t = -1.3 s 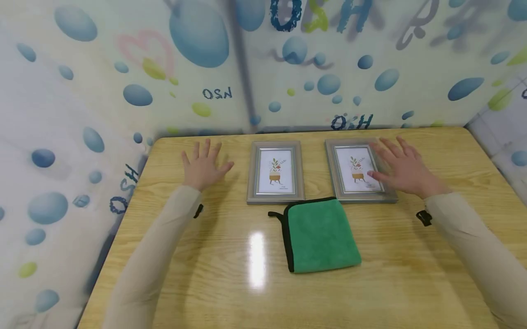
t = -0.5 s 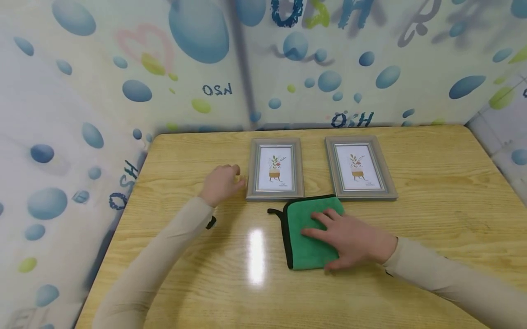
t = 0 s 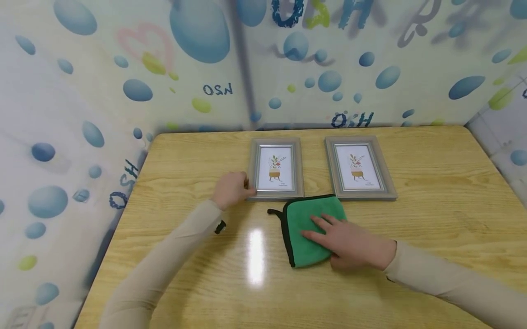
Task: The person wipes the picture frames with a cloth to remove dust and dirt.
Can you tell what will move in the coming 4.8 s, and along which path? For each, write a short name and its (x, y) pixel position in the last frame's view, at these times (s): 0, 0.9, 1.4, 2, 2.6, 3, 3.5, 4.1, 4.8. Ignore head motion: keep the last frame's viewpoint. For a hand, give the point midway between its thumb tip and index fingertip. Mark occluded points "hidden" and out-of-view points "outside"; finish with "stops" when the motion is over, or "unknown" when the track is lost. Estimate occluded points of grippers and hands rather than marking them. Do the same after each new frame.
green cloth with black trim: (317, 231) (324, 176) (319, 112) (298, 140) (300, 139) (295, 138) (272, 137) (294, 137) (270, 138)
left hand: (247, 192) (247, 189) (252, 180) (255, 187) (254, 191) stops
right hand: (314, 242) (322, 158) (324, 100) (287, 145) (289, 139) (282, 138) (259, 141) (281, 136) (257, 140)

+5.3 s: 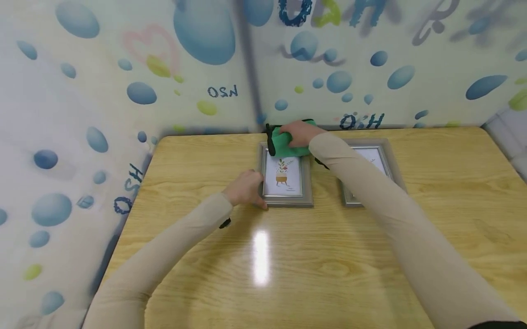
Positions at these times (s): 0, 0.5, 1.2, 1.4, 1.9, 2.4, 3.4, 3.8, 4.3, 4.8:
green cloth with black trim: (291, 139) (290, 139) (287, 140) (300, 139) (288, 140) (289, 139) (283, 141) (283, 143) (291, 149) (306, 142)
right hand: (279, 139) (277, 140) (274, 139) (288, 138) (274, 139) (276, 139) (269, 141) (270, 144) (286, 161) (301, 148)

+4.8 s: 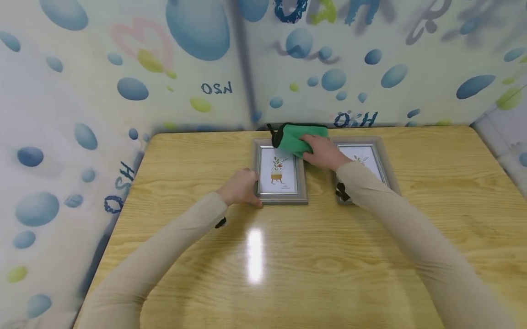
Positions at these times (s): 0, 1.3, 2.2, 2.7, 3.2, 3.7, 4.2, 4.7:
green cloth with black trim: (301, 140) (305, 181) (301, 148) (305, 182) (302, 158) (301, 143) (290, 147) (268, 150)
right hand: (296, 146) (295, 195) (292, 155) (294, 194) (292, 169) (292, 149) (279, 158) (256, 160)

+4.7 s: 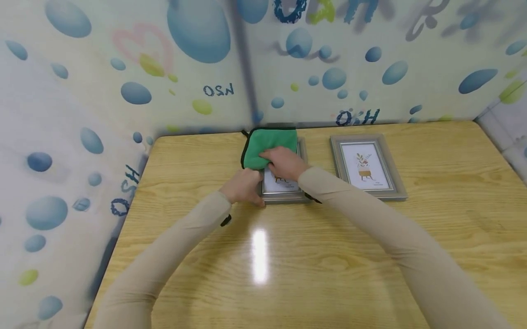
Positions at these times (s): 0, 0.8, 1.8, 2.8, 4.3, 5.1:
green cloth with black trim: (270, 150) (291, 151) (297, 153) (275, 156) (290, 162) (282, 171)
right hand: (259, 160) (283, 162) (295, 167) (268, 172) (296, 178) (275, 191)

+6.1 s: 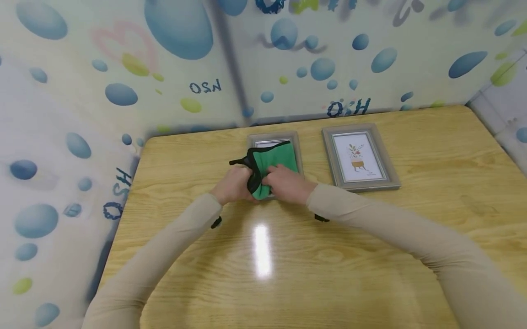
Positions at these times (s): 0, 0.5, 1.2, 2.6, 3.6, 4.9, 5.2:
green cloth with black trim: (272, 169) (297, 168) (298, 169) (280, 180) (303, 177) (292, 178) (302, 177)
left hand: (254, 190) (253, 187) (247, 150) stops
right hand: (263, 188) (295, 185) (294, 186) (260, 189) (294, 184) (282, 186) (290, 185)

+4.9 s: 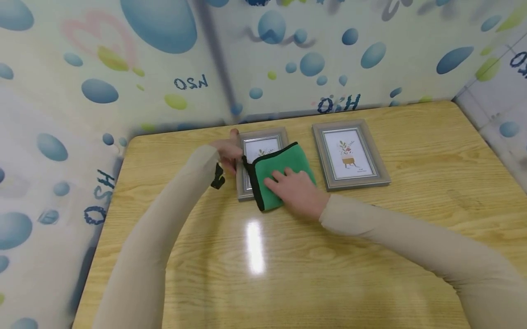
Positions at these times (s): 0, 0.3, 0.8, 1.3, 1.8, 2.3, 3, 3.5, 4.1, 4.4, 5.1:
green cloth with black trim: (282, 177) (292, 175) (265, 181) (288, 176) (288, 177) (266, 182) (256, 174) (256, 185) (254, 169) (256, 174) (268, 145)
left hand: (234, 144) (235, 145) (233, 143) (236, 145) (236, 146) (235, 146) (236, 144) (235, 145) (237, 145) (236, 145) (240, 185)
right hand: (272, 185) (281, 184) (244, 192) (278, 187) (283, 192) (252, 206) (230, 186) (233, 208) (230, 181) (235, 190) (257, 138)

